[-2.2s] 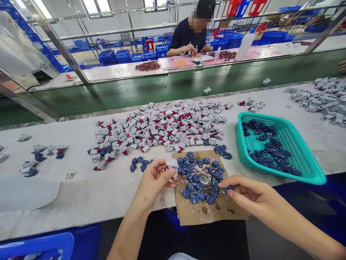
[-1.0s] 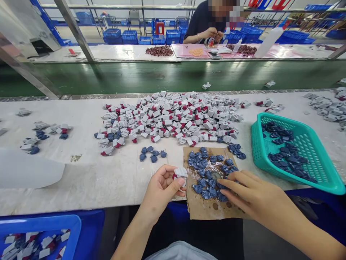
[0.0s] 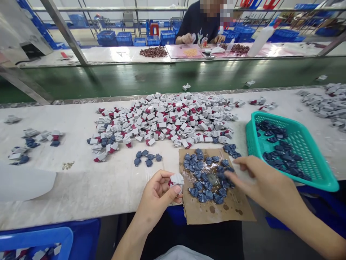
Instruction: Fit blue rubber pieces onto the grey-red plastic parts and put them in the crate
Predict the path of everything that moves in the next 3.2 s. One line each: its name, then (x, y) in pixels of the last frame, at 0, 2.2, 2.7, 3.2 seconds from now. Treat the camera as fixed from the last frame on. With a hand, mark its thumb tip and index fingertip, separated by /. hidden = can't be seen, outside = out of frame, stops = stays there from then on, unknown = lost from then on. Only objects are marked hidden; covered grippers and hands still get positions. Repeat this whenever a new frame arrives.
grey-red plastic part: (176, 181) (168, 160) (175, 171) (180, 183)
blue rubber piece: (229, 172) (214, 177) (213, 180) (211, 184)
left hand: (185, 184)/(176, 180) (173, 159)/(173, 153) (180, 174)/(176, 166) (190, 189)/(180, 180)
right hand: (235, 169)/(239, 161) (236, 186)/(211, 174) unknown

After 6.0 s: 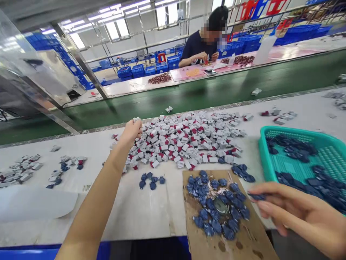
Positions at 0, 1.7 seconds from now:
grey-red plastic part: (137, 121) (178, 210)
left hand: (142, 121)/(140, 125) (183, 215)/(183, 201)

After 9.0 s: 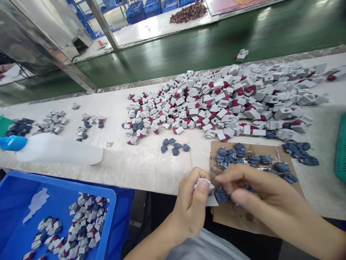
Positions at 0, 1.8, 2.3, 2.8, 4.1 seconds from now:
grey-red plastic part: (242, 54) (242, 54) (193, 55) (210, 28) (208, 187)

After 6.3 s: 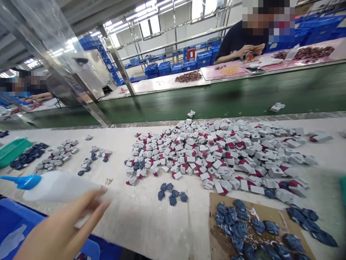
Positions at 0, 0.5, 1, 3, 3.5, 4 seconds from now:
grey-red plastic part: (191, 113) (184, 114) (168, 107) hidden hidden (204, 219)
blue rubber piece: hidden hidden outside hidden hidden (226, 236)

